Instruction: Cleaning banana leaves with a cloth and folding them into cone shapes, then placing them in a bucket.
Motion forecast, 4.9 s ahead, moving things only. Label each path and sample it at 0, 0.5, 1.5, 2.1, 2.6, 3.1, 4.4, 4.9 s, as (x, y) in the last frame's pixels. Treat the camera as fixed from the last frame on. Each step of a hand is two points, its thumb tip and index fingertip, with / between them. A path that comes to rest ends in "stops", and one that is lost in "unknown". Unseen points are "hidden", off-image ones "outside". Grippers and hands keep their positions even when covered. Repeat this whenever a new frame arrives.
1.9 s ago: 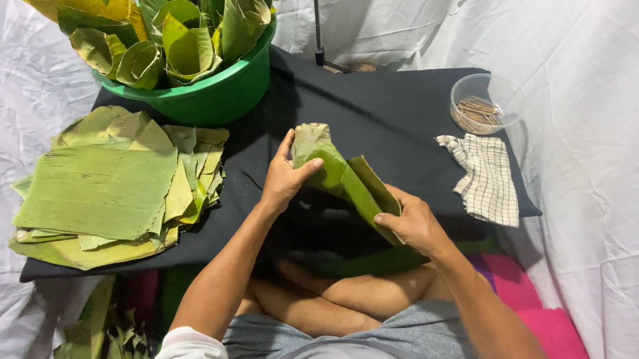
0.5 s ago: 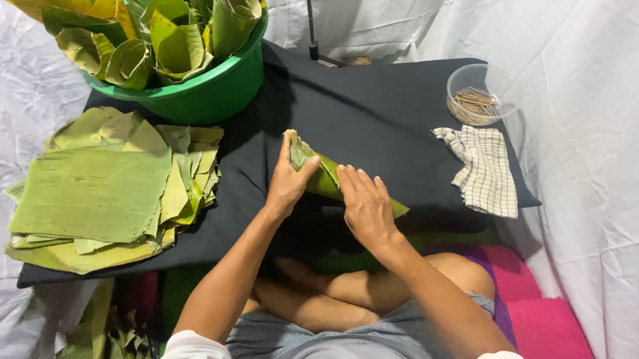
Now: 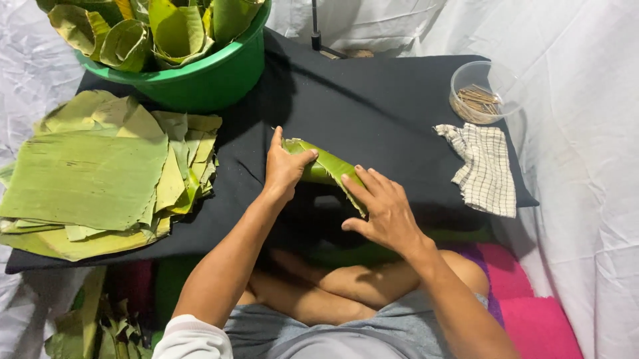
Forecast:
rolled banana leaf cone: (329, 172) (315, 165) (324, 170) (320, 169) (325, 174) stops
left hand: (316, 155)/(278, 127) (300, 173)/(251, 141) (328, 160)/(306, 139) (322, 196)/(317, 185) (337, 179)/(331, 173) (328, 175)/(318, 166) (337, 185)/(325, 168) (335, 192)/(326, 172)
right hand: (338, 228)/(343, 176) (348, 195)/(345, 175) (353, 184)/(337, 162) (361, 190)/(342, 165) (357, 186)/(341, 161) (390, 171)/(378, 166) (376, 193)/(374, 175) (377, 190)/(374, 179)

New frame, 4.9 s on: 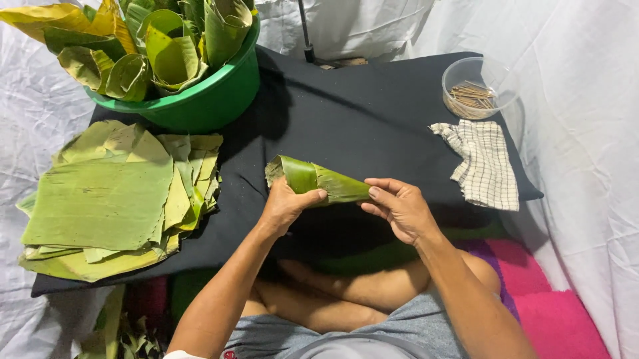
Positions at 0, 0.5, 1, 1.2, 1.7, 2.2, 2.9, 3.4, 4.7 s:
rolled banana leaf cone: (321, 182) (323, 185) (325, 187) (324, 187) (342, 174) (380, 157) (381, 157) (381, 160) (374, 162)
wooden toothpick: hidden hidden hidden hidden hidden hidden hidden (461, 88) (476, 89)
left hand: (328, 196)/(319, 177) (326, 195)/(316, 177) (330, 192)/(320, 178) (333, 202)/(321, 184) (355, 187)/(343, 170) (389, 170)/(379, 159) (387, 170)/(384, 166) (386, 172)/(385, 168) (386, 174)/(376, 163)
right hand: (371, 192)/(368, 181) (394, 172)/(374, 177) (365, 197)/(366, 179) (365, 198)/(366, 181) (401, 184)/(403, 170) (482, 107)/(473, 105) (465, 117)/(462, 114) (469, 108)/(470, 102) (475, 96)/(473, 89)

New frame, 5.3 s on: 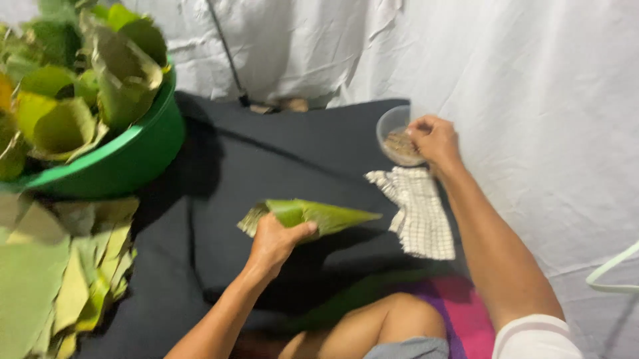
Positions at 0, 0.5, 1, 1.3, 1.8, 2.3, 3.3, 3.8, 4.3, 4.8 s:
rolled banana leaf cone: (305, 216) (274, 224) (243, 247) (221, 264) (231, 251) (233, 254) (239, 255) (246, 256) (253, 257) (236, 259)
wooden toothpick: (359, 180) (300, 240) (276, 257) (266, 265) (269, 262) (264, 258) (272, 258) (269, 259) (275, 261) hidden
left hand: (320, 230)/(306, 213) (289, 239)/(276, 223) (261, 262)/(254, 263) (246, 259)/(223, 305) (245, 264)/(234, 247) (252, 264)/(241, 246) (262, 266)/(249, 252) (257, 263)/(244, 247) (262, 264)/(254, 251) (252, 272)/(241, 253)
right hand: (411, 134)/(410, 129) (306, 250)/(305, 245) (283, 269)/(281, 263) (274, 273)/(273, 269) (279, 273)/(273, 263) (270, 260)/(273, 259) (275, 260)/(278, 261) (269, 263)/(275, 257) (278, 263)/(282, 259) (272, 271)/(285, 258)

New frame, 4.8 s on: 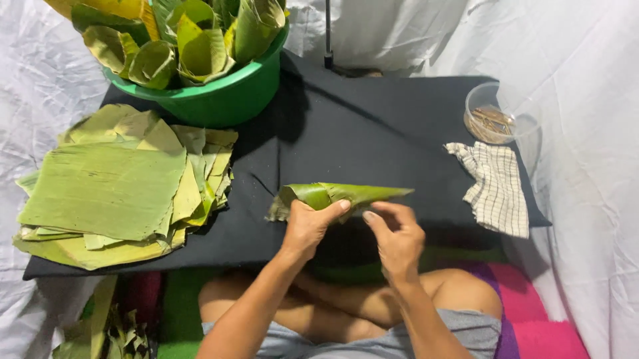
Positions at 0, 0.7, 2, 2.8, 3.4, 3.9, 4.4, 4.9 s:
rolled banana leaf cone: (334, 196) (350, 164) (364, 233) (364, 262) (355, 215) (358, 196) (360, 189) (245, 36)
left hand: (349, 209)/(337, 193) (347, 226)/(315, 176) (351, 282)/(357, 243) (343, 300)/(351, 267) (360, 261)/(334, 191) (357, 242)/(335, 191) (331, 229)/(321, 190) (205, 92)/(147, 8)
right hand: (362, 213)/(375, 204) (369, 227)/(369, 209) (380, 222)/(378, 213) (375, 229)/(369, 229) (373, 233)/(377, 206) (366, 222)/(376, 196) (367, 225)/(367, 197) (231, 100)/(230, 58)

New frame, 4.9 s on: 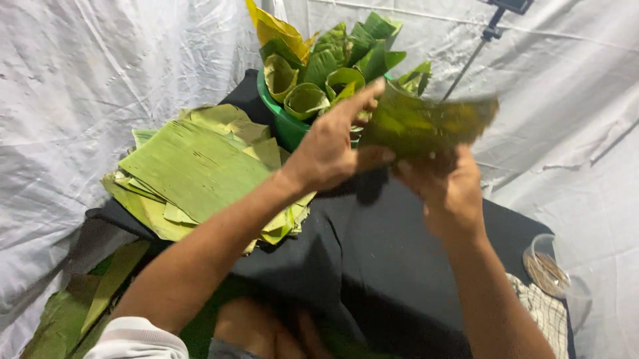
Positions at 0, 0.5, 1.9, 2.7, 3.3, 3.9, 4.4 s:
rolled banana leaf cone: (424, 125) (371, 47) (358, 109) (353, 102) stops
flat rectangular banana leaf: (200, 175) (200, 175) (200, 175) (229, 170) (227, 165) (258, 172) (401, 240)
left hand: (398, 156)/(383, 82) (367, 88)/(348, 10) (333, 125)/(342, 80) (164, 157)/(149, 141) (166, 149)/(163, 140) (178, 166)/(176, 161) (348, 237)/(359, 223)
right hand: (408, 169)/(415, 138) (366, 95)/(384, 46) (356, 133)/(376, 115) (273, 191)/(284, 185) (273, 187)/(282, 187) (302, 197)/(308, 196) (448, 264)/(452, 264)

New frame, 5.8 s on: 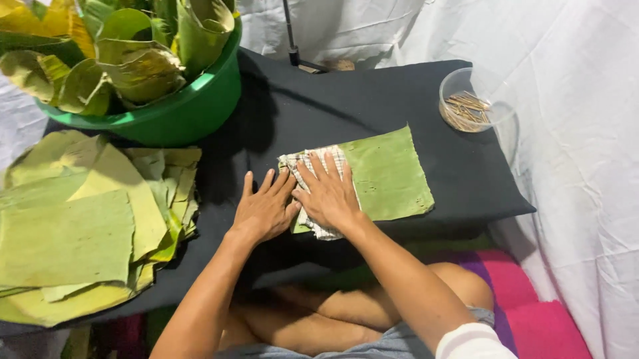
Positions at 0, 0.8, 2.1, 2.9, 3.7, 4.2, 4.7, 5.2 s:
flat rectangular banana leaf: (369, 179) (343, 187) (341, 188) (370, 181) (352, 185) (356, 188) (339, 146) (342, 179)
white checkered cloth: (316, 189) (400, 175) (373, 181) (329, 193) (437, 180) (458, 197) stops
left hand: (298, 203)/(291, 179) (298, 204)/(291, 179) (299, 204)/(291, 179) (301, 203)/(293, 179) (300, 206)/(290, 180) (303, 183)/(298, 149) (268, 133)/(279, 123) (297, 225)/(296, 216)
right hand: (296, 192)/(301, 166) (402, 162)/(403, 147) (402, 155)/(398, 136) (326, 178)/(325, 160) (421, 163)/(424, 143) (400, 155)/(380, 130) (403, 94)/(397, 99) (419, 198)/(413, 187)

